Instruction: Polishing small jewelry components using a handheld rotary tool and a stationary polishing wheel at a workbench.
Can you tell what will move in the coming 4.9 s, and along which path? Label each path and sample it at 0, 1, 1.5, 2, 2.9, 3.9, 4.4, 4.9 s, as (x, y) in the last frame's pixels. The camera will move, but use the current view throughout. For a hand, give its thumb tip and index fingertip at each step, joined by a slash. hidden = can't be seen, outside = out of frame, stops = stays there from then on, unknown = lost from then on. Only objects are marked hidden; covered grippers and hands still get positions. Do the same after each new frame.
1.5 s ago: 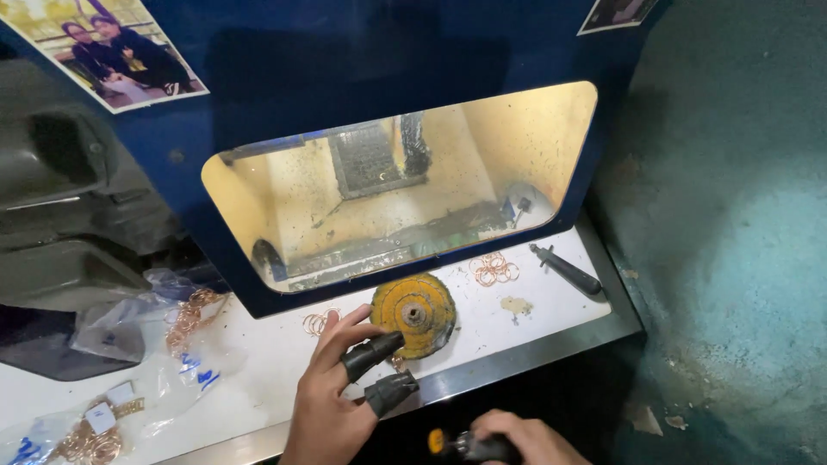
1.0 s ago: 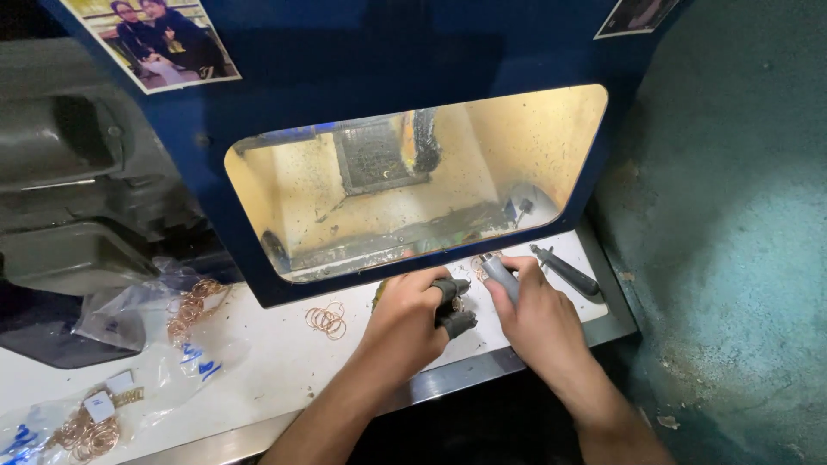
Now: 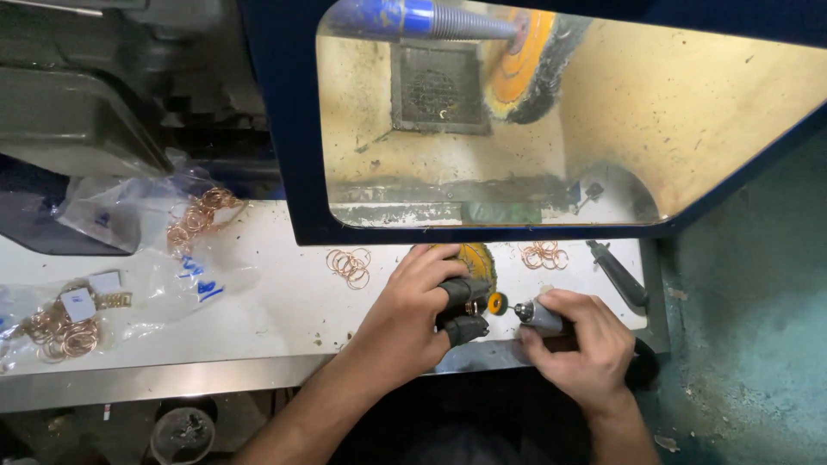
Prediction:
handheld rotary tool with small yellow buff: (545, 316) (523, 313) stops
left hand: (473, 320)/(465, 298) (441, 317)/(464, 301) (431, 326)/(452, 308) (462, 319)/(470, 296) (439, 323)/(456, 306) (471, 320)/(472, 297) (439, 321)/(454, 309) (438, 323)/(449, 312)
right hand: (522, 322)/(546, 301) (498, 319)/(515, 296) stops

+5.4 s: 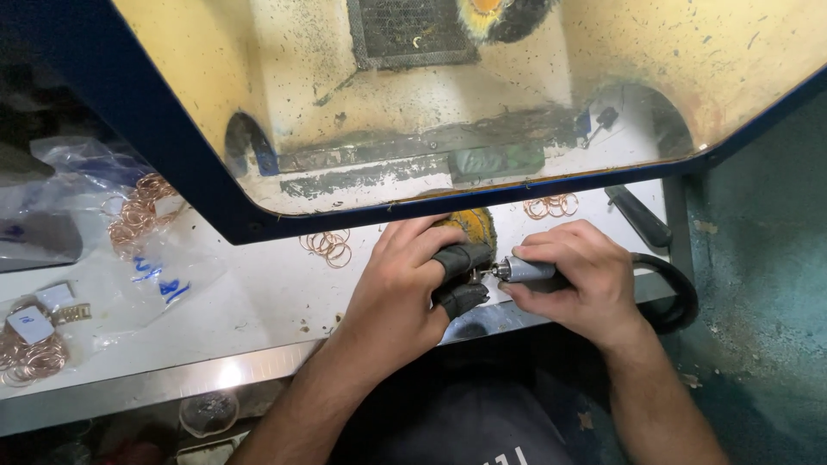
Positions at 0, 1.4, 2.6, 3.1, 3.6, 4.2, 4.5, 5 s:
handheld rotary tool with small yellow buff: (530, 270) (539, 272) (587, 259) (586, 258) (585, 256) (587, 278) (400, 420) (334, 388)
left hand: (424, 299)/(440, 282) (428, 294)/(444, 284) (465, 275)/(471, 285) (472, 287)/(457, 278) (437, 301)/(445, 283) (352, 292)/(301, 246) (322, 309)/(288, 266) (335, 312)/(293, 264)
right hand: (501, 281)/(520, 251) (510, 280)/(532, 256) (559, 259)/(597, 244) (559, 259)/(599, 244) (560, 257)/(597, 242) (559, 282)/(599, 258) (396, 446)/(393, 401) (373, 418)/(350, 410)

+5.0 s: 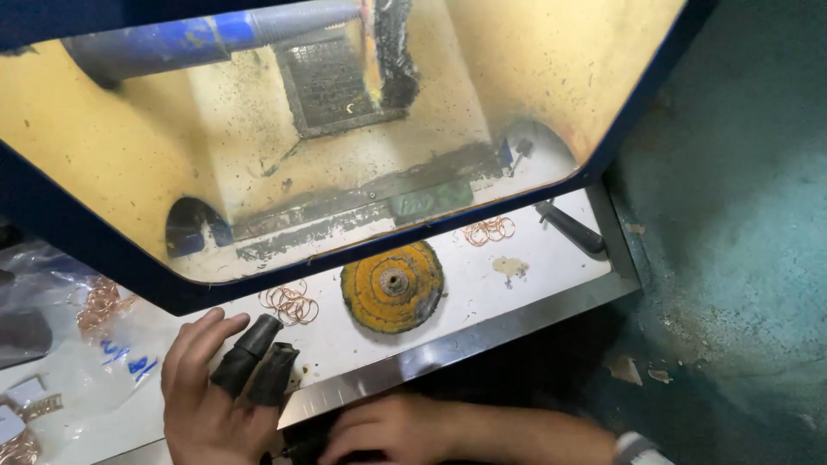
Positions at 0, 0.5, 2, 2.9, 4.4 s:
small copper rings: hidden hidden (437, 300) (420, 314) (425, 307)
left hand: (294, 365)/(248, 325) (302, 363)/(267, 327) (408, 350)/(408, 315) (421, 321)/(408, 307) (420, 318)/(404, 306)
right hand: outside/(326, 462) (520, 235)/(521, 220) (431, 302)/(429, 301) (496, 236)/(494, 213) (439, 308)/(437, 305)

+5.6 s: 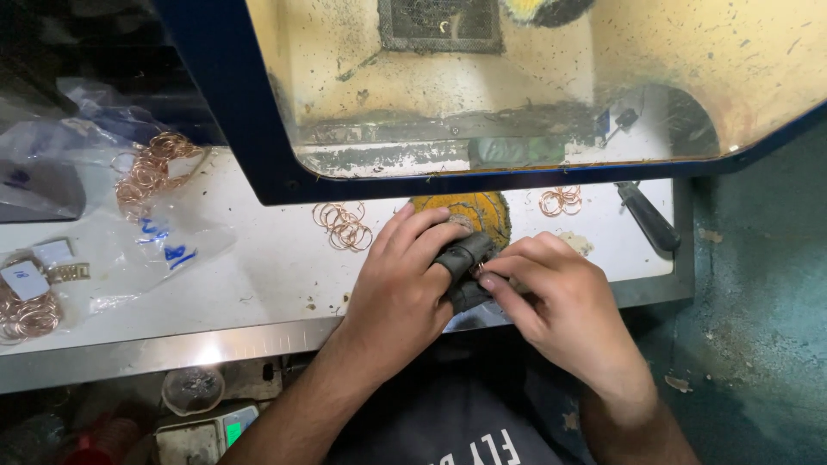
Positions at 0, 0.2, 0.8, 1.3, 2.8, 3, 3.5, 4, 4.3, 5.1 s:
handheld rotary tool with small yellow buff: hidden hidden hidden hidden (569, 216) (565, 215) (556, 216) (572, 272) (554, 282) (538, 273)
left hand: (448, 280)/(467, 255) (461, 282)/(472, 251) (444, 285)/(470, 253) (452, 289)/(456, 269) (481, 290)/(461, 263) (468, 284)/(457, 270) (483, 286)/(467, 259) (490, 288)/(472, 259) (489, 287)/(474, 258) (486, 280)/(479, 258)
right hand: (484, 280)/(485, 275) (484, 284)/(486, 271) (482, 274)/(492, 275) (521, 363)/(520, 352) (557, 232)/(584, 196) (554, 229)/(580, 196) (545, 232)/(567, 196) (545, 281)/(571, 251) (521, 285)/(548, 261) (509, 278)/(527, 254)

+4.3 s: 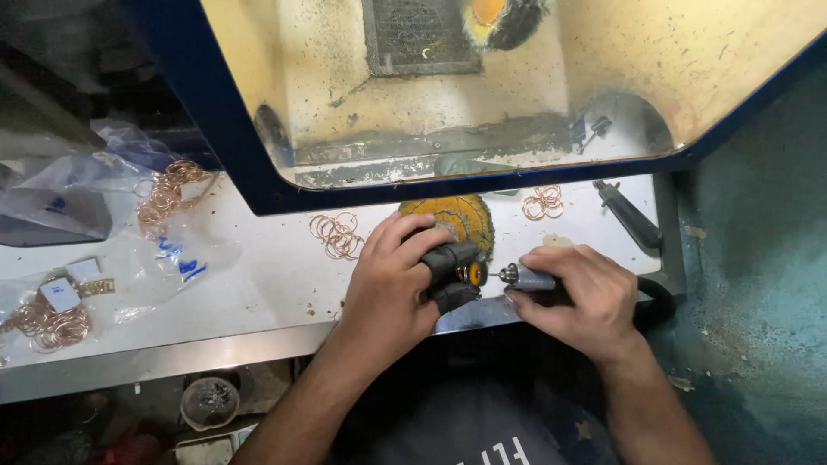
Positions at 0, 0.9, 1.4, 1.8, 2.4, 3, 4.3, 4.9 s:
handheld rotary tool with small yellow buff: (534, 278) (518, 270) stops
right hand: (504, 283)/(527, 258) (491, 276)/(506, 252) stops

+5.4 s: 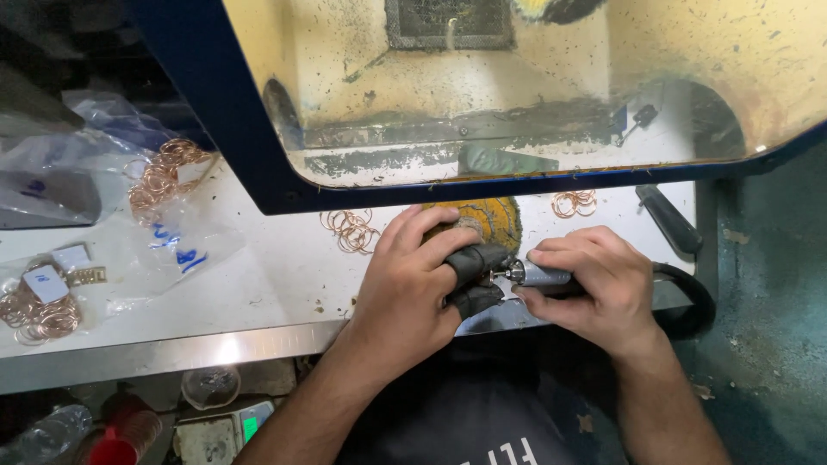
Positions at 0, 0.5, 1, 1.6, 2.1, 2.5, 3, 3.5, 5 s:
handheld rotary tool with small yellow buff: (544, 274) (543, 274) (543, 276) (610, 263) (609, 261) (608, 261) (627, 266) (560, 246) (547, 273)
left hand: (484, 281)/(476, 265) (467, 279)/(476, 265) (454, 280)/(475, 269) (474, 283)/(481, 283) (465, 294)/(469, 276) (451, 298)/(457, 284) (466, 291)/(465, 273) (454, 291)/(461, 279) (439, 295)/(457, 279)
right hand: (515, 280)/(529, 253) (515, 279)/(529, 254) (514, 279)/(532, 255) (580, 266)/(624, 247) (583, 264)/(623, 248) (584, 262)/(623, 246) (598, 270)/(644, 243) (499, 278)/(551, 220) (503, 284)/(535, 236)

